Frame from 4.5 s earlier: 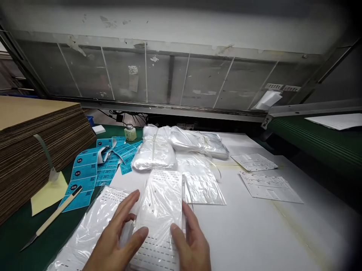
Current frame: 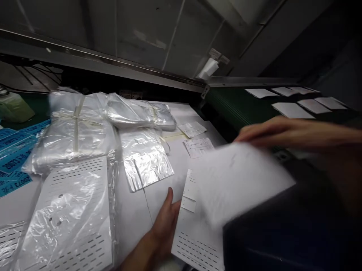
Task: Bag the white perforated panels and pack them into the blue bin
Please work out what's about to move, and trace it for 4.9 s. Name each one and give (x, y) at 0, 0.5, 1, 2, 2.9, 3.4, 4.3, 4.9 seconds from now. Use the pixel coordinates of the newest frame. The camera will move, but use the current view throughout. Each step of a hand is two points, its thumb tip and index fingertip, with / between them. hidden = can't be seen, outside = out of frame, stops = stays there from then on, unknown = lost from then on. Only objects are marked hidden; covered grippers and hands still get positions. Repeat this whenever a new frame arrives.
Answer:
white perforated panel: (240, 181) (196, 213) (197, 203) (201, 211) (189, 210) (183, 211) (175, 207) (157, 204)
clear plastic bag: (145, 158) (145, 158) (145, 158) (145, 158) (146, 151) (147, 164) (145, 162) (156, 154)
left hand: (174, 188)/(202, 199) (207, 220)/(201, 200) (207, 232)/(195, 211) (209, 228)/(194, 199) (168, 173)/(167, 177) (174, 161)/(166, 161) (165, 162)/(160, 160) (172, 156)/(165, 159)
right hand: (257, 133)/(239, 139) (249, 198)/(256, 175) (224, 230)/(219, 204) (217, 211)/(205, 197) (220, 211)/(215, 197) (214, 207)/(211, 184) (198, 200)/(198, 175) (177, 199)/(178, 166)

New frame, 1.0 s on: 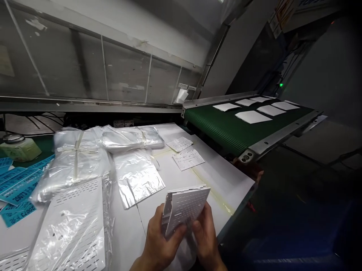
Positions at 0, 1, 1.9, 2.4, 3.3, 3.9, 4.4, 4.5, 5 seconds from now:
white perforated panel: (186, 209) (191, 217) (183, 221) (176, 222) (168, 218) (149, 217) (140, 196) (139, 193) (139, 191)
clear plastic bag: (137, 177) (137, 177) (138, 168) (139, 180) (137, 179) (145, 170) (144, 163) (144, 161) (142, 164)
left hand: (184, 224)/(176, 209) (182, 217)/(173, 198) (157, 185)/(157, 188) (159, 172)/(153, 173) (152, 174)/(148, 174) (155, 167)/(151, 171) (156, 171)/(152, 174) (155, 170)/(152, 173) (152, 174)/(148, 180)
right hand: (196, 219)/(195, 200) (195, 208)/(191, 202) (201, 208)/(200, 200) (192, 204)/(193, 188) (178, 200)/(180, 181) (160, 202)/(161, 175) unknown

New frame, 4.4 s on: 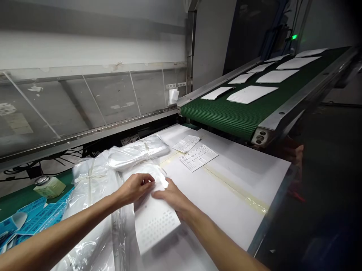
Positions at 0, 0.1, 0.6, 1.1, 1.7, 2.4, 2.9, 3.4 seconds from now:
white perforated panel: (152, 209) (151, 206) (151, 205) (146, 192) (176, 217) (180, 218) (169, 264) outside
clear plastic bag: (148, 175) (148, 172) (146, 176) (143, 184) (185, 183) (179, 217) outside outside
left hand: (155, 181)/(155, 185) (154, 181)/(154, 184) (152, 186)/(150, 192) (156, 207)/(155, 211) (172, 215)/(172, 202) (175, 224)/(171, 217) outside/(177, 267) outside/(59, 241)

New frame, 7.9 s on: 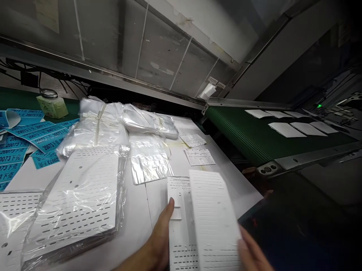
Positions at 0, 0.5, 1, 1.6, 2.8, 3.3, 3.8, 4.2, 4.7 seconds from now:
white perforated panel: (181, 222) (184, 198) (186, 180) hidden hidden hidden hidden hidden hidden
white perforated panel: hidden (205, 241) (195, 224) (202, 215) (203, 206) (203, 206) (203, 207) (204, 209) (186, 208)
clear plastic bag: (150, 158) (150, 158) (150, 158) (150, 158) (157, 156) (159, 155) (161, 160) (160, 160) (158, 159)
left hand: (175, 198)/(192, 202) (194, 217)/(204, 219) (187, 207)/(186, 196) (191, 209)/(180, 196) (166, 166)/(166, 166) (169, 172)/(167, 176) (173, 169)/(168, 169) stops

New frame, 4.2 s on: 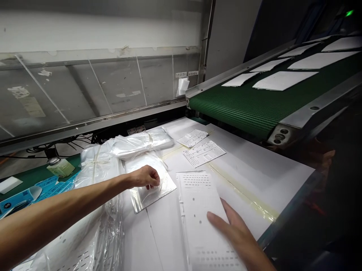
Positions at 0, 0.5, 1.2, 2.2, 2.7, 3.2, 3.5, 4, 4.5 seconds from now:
white perforated panel: (205, 222) (183, 227) (164, 224) (154, 201) (145, 192) (138, 185) (135, 171) (135, 168) (132, 165)
clear plastic bag: (149, 179) (146, 179) (142, 181) (142, 183) (140, 180) (139, 180) (139, 178) (140, 177) (138, 180)
left hand: (159, 185)/(159, 186) (160, 184)/(159, 187) (154, 170)/(153, 175) (150, 173)/(149, 177) (146, 173)/(144, 177) (143, 176)/(141, 181) (144, 176)/(142, 180) (146, 189)/(145, 177) (130, 152)/(133, 154)
right hand: (209, 207)/(205, 195) (189, 216)/(189, 202) (167, 218)/(171, 193) (163, 197)/(173, 185) unknown

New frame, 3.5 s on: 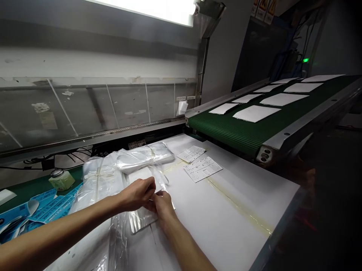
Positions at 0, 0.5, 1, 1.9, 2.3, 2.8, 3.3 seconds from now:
white perforated panel: (143, 184) (142, 182) (141, 179) (146, 187) (160, 217) (198, 265) (118, 236)
clear plastic bag: (146, 192) (146, 191) (145, 194) (149, 194) (161, 221) (204, 262) (119, 236)
left hand: (153, 189)/(151, 193) (153, 202)/(152, 191) (140, 166)/(141, 168) (150, 214)/(154, 206) (153, 210)/(149, 198) outside outside/(100, 225)
right hand: (149, 191)/(149, 192) (154, 191)/(152, 197) (163, 200)/(165, 203) (157, 190)/(159, 191) unknown

